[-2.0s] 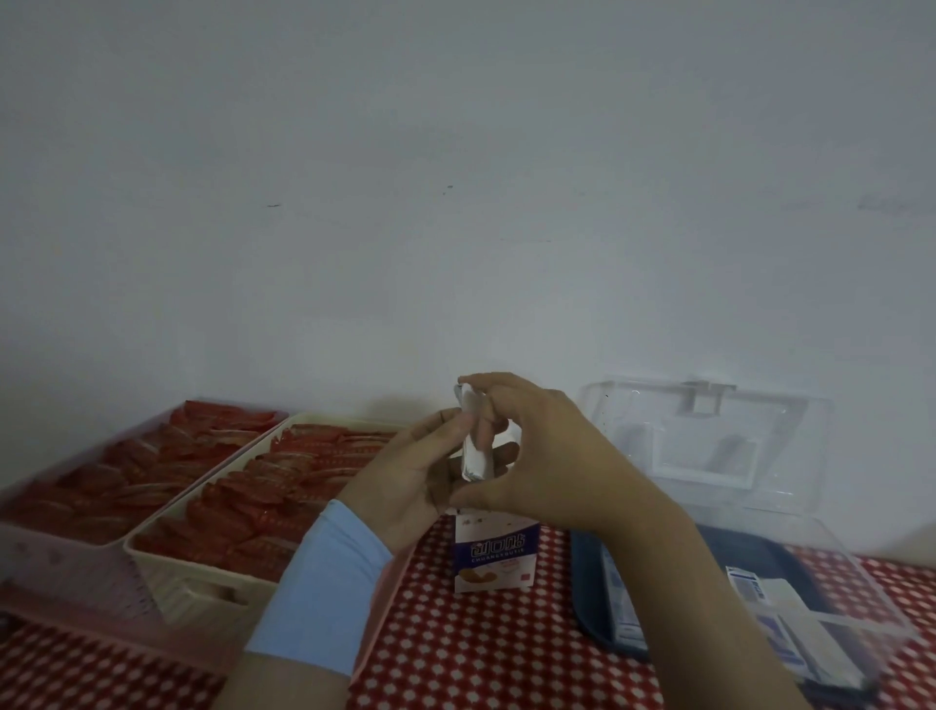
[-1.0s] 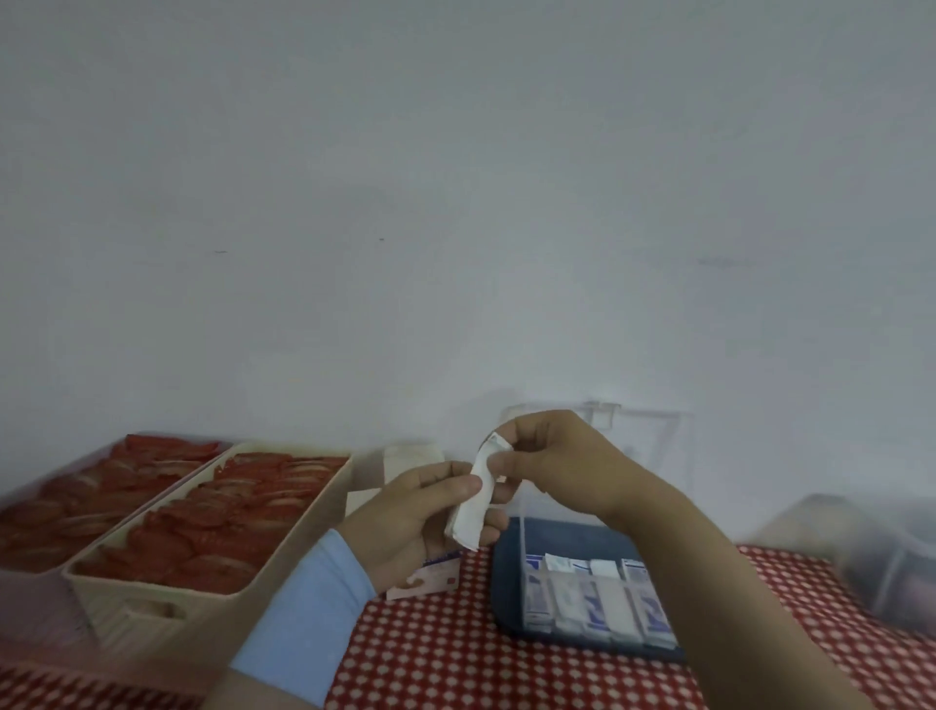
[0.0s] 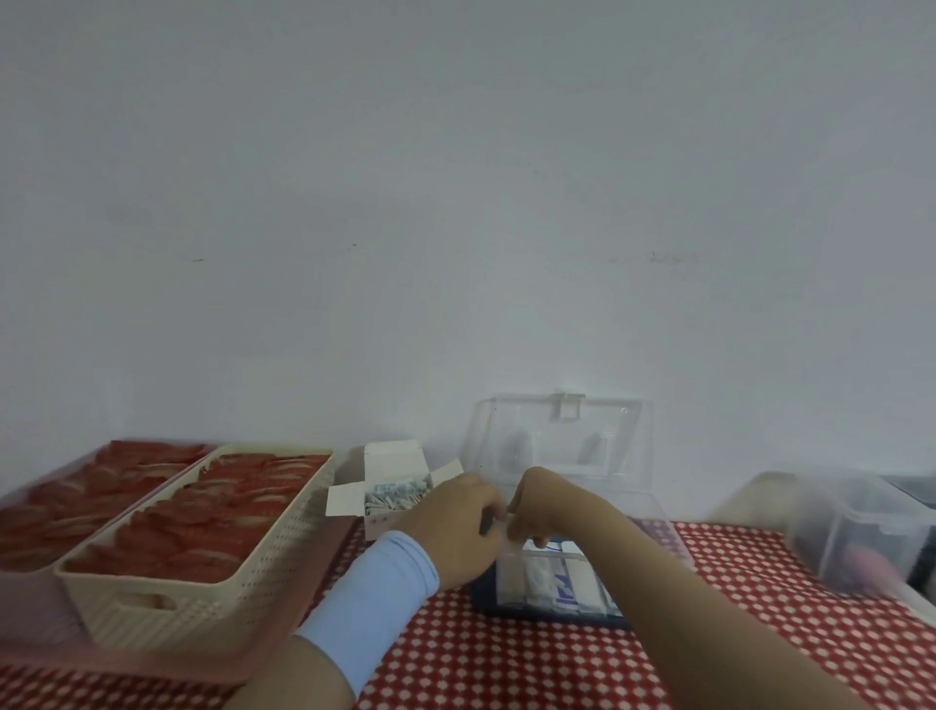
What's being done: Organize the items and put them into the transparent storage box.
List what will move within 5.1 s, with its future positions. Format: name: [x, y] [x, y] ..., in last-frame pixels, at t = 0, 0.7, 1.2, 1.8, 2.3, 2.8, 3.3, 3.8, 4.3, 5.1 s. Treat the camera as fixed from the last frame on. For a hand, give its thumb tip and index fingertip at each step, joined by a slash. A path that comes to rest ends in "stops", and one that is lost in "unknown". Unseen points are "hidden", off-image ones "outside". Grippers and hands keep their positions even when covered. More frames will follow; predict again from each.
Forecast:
stack of pale blue-patterned wrapped bandages: hidden hidden hidden hidden hidden [392, 474] [385, 456] [376, 461] [449, 483] [513, 488]
left hand: [493, 519]/[504, 519] [481, 529]/[498, 514] [475, 496]/[485, 491] [384, 504]/[385, 455] [376, 482]/[388, 465] [389, 466]/[391, 465] [382, 443]/[386, 441] [375, 435]/[401, 440] [464, 445]/[480, 464] [520, 465]/[530, 474]
right hand: [519, 535]/[526, 532] [523, 530]/[530, 519] [531, 501]/[533, 498] [395, 485]/[406, 487] [394, 484]/[404, 491] [397, 441]/[397, 446] [395, 434]/[389, 428] [394, 431]/[384, 429] [461, 452]/[442, 442] [513, 492]/[522, 476]

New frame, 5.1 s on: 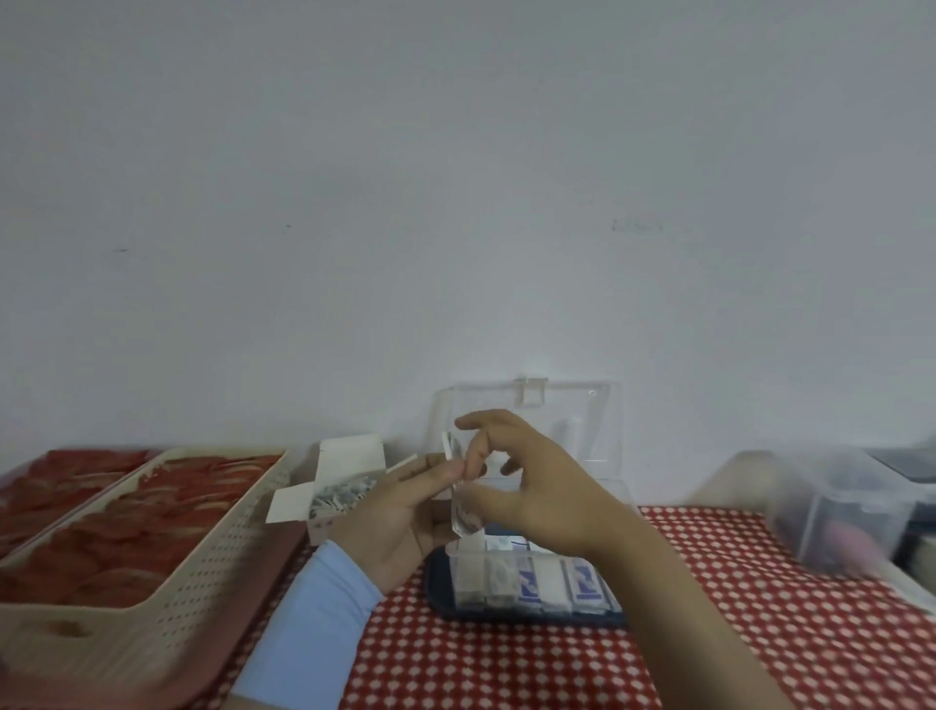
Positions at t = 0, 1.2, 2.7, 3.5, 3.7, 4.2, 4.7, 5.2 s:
stack of pale blue-patterned wrapped bandages: [458, 486] [465, 509] [477, 493] [500, 564] [499, 578] [500, 577] [495, 578] hidden
left hand: [466, 461]/[481, 469] [472, 469]/[504, 478] [476, 491]/[480, 485] [483, 561]/[481, 553] [497, 562]/[481, 565] [502, 572]/[468, 586] [480, 533]/[495, 524] [312, 483]/[333, 472]
right hand: [455, 491]/[464, 473] [483, 465]/[459, 443] [491, 458]/[485, 461] [506, 533]/[514, 534] [498, 523]/[505, 517] [502, 523]/[522, 539] [519, 494]/[526, 504] [362, 469]/[354, 471]

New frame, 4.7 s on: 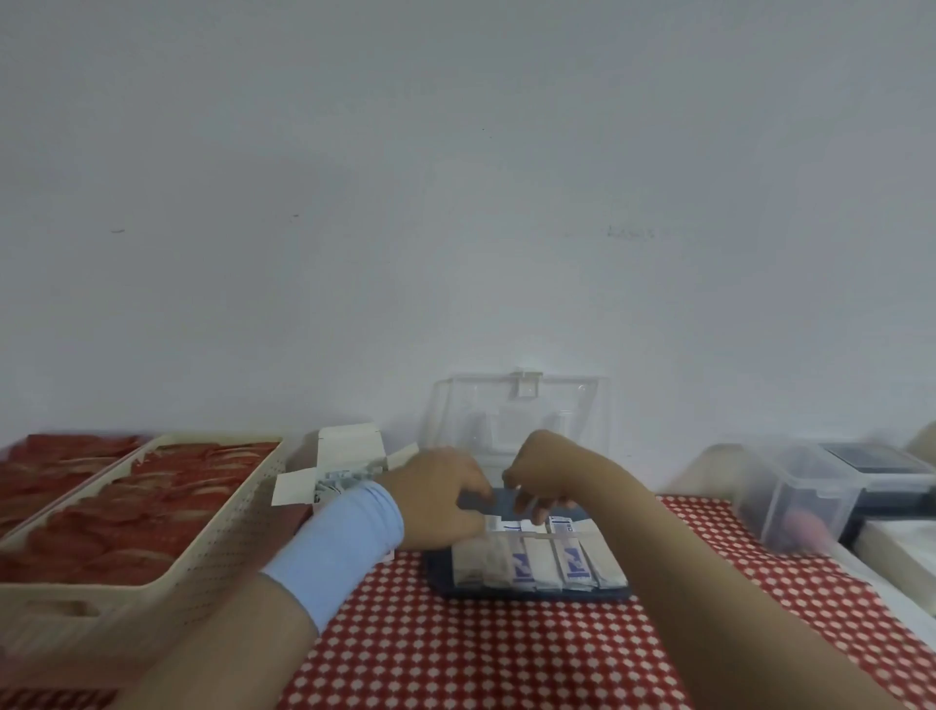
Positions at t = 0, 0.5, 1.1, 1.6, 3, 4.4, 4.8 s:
stack of white and pale blue wrapped bandages: hidden hidden hidden [332, 436] [300, 442] [363, 440] [391, 456]
left hand: [483, 514]/[494, 507] [316, 468]/[336, 458] [320, 466]/[350, 450] [333, 425]/[336, 432] [318, 432]/[303, 433] [351, 416]/[389, 420] [396, 427]/[426, 430]
right hand: [515, 480]/[520, 490] [367, 454]/[358, 457] [352, 461]/[359, 468] [349, 404]/[340, 403] [356, 451]/[349, 439] [373, 405]/[344, 379] [380, 527]/[407, 467]

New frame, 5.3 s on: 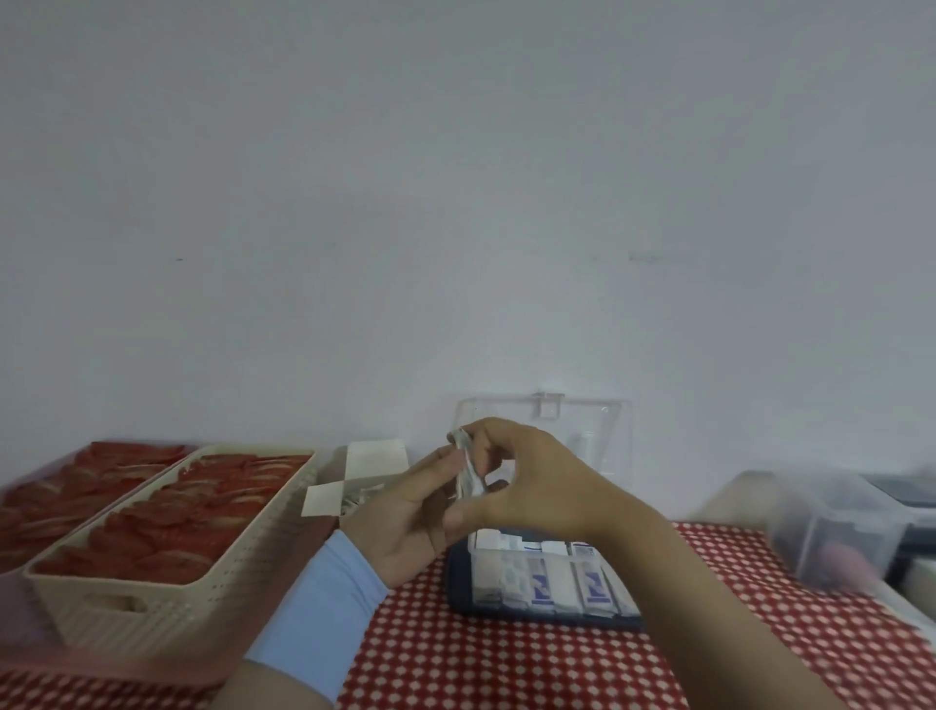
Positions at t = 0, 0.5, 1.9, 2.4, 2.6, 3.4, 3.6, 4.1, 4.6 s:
stack of white and pale blue wrapped bandages: [468, 468] [503, 483] [556, 515] [547, 573] [548, 576] [560, 575] stops
left hand: [466, 451]/[495, 449] [501, 454]/[530, 459] [533, 512]/[531, 524] [525, 574]/[486, 580] [525, 574]/[488, 579] [530, 571]/[519, 567] [479, 484]/[495, 477] [365, 488]/[376, 473] [343, 488]/[367, 468]
right hand: [447, 510]/[484, 475] [493, 478]/[484, 423] [556, 476]/[557, 491] [533, 531]/[539, 541] [530, 540]/[536, 541] [543, 523]/[551, 532] [524, 468]/[528, 479] [394, 462]/[387, 466] [383, 478]/[385, 487]

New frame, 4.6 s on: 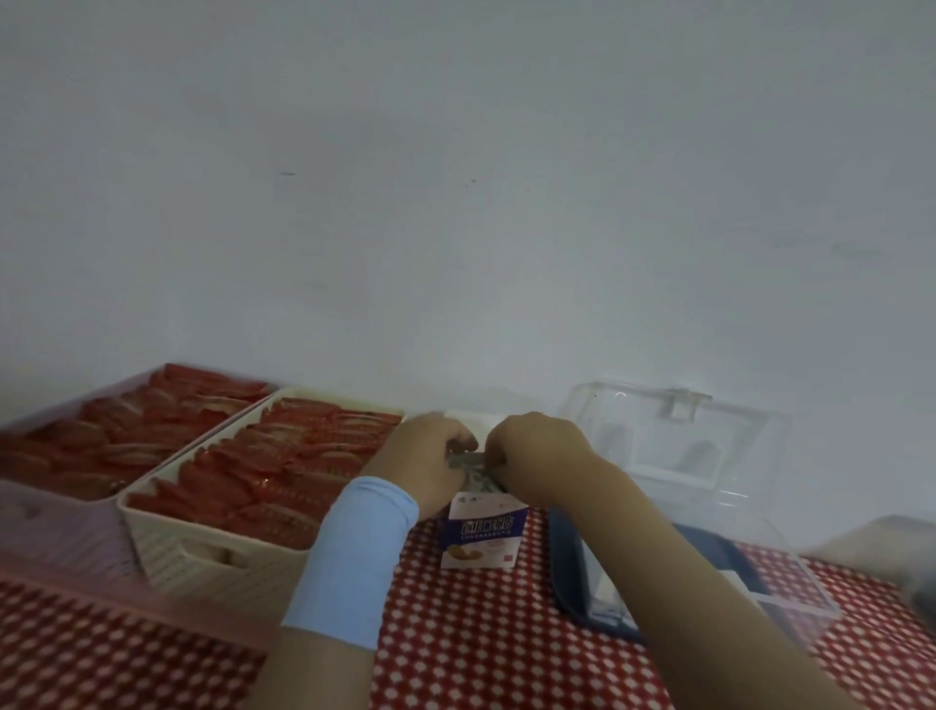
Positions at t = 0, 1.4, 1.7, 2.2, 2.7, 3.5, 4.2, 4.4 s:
stack of wrapped bandages with blue print: hidden [548, 458] [543, 460] [539, 436] [546, 468] [732, 494] [715, 598] [716, 612]
left hand: [452, 462]/[477, 444] [544, 438]/[554, 446] [531, 424]/[547, 432] [522, 417]/[537, 435] [542, 434]/[556, 441] [659, 491]/[659, 494] [673, 618]/[632, 601] [701, 624]/[670, 584]
right hand: [493, 457]/[491, 467] [547, 406]/[527, 381] [531, 409]/[530, 385] [487, 500]/[529, 448] [541, 439]/[529, 402] [698, 461]/[692, 469] [697, 564]/[695, 566] [688, 567]/[700, 572]

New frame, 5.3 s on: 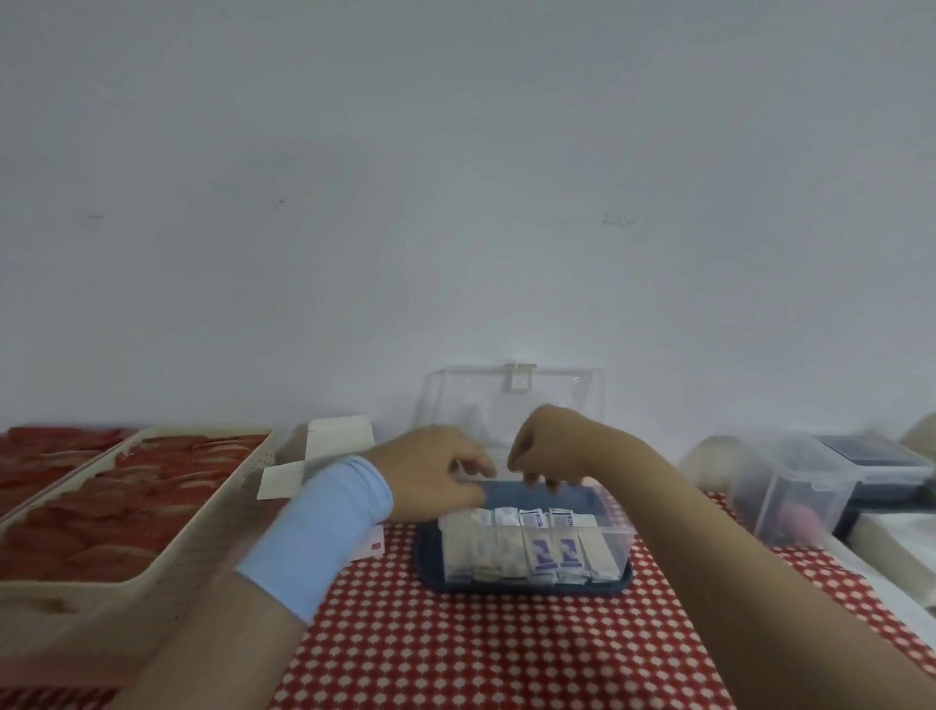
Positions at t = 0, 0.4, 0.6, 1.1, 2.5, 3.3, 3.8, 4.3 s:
stack of white-backed wrapped bandages: hidden hidden hidden [346, 465] [302, 435] [357, 420] [385, 429] [474, 440]
left hand: [485, 491]/[495, 478] [306, 461]/[322, 455] [313, 476]/[327, 460] [328, 458]/[346, 450] [308, 413]/[317, 422] [343, 398]/[370, 406] [391, 399]/[428, 406] [489, 405]/[509, 416]
right hand: [519, 462]/[517, 471] [372, 446]/[358, 453] [347, 463]/[355, 464] [351, 440]/[349, 441] [345, 416]/[344, 400] [375, 392]/[360, 390] [375, 490]/[401, 443] [489, 393]/[485, 387]

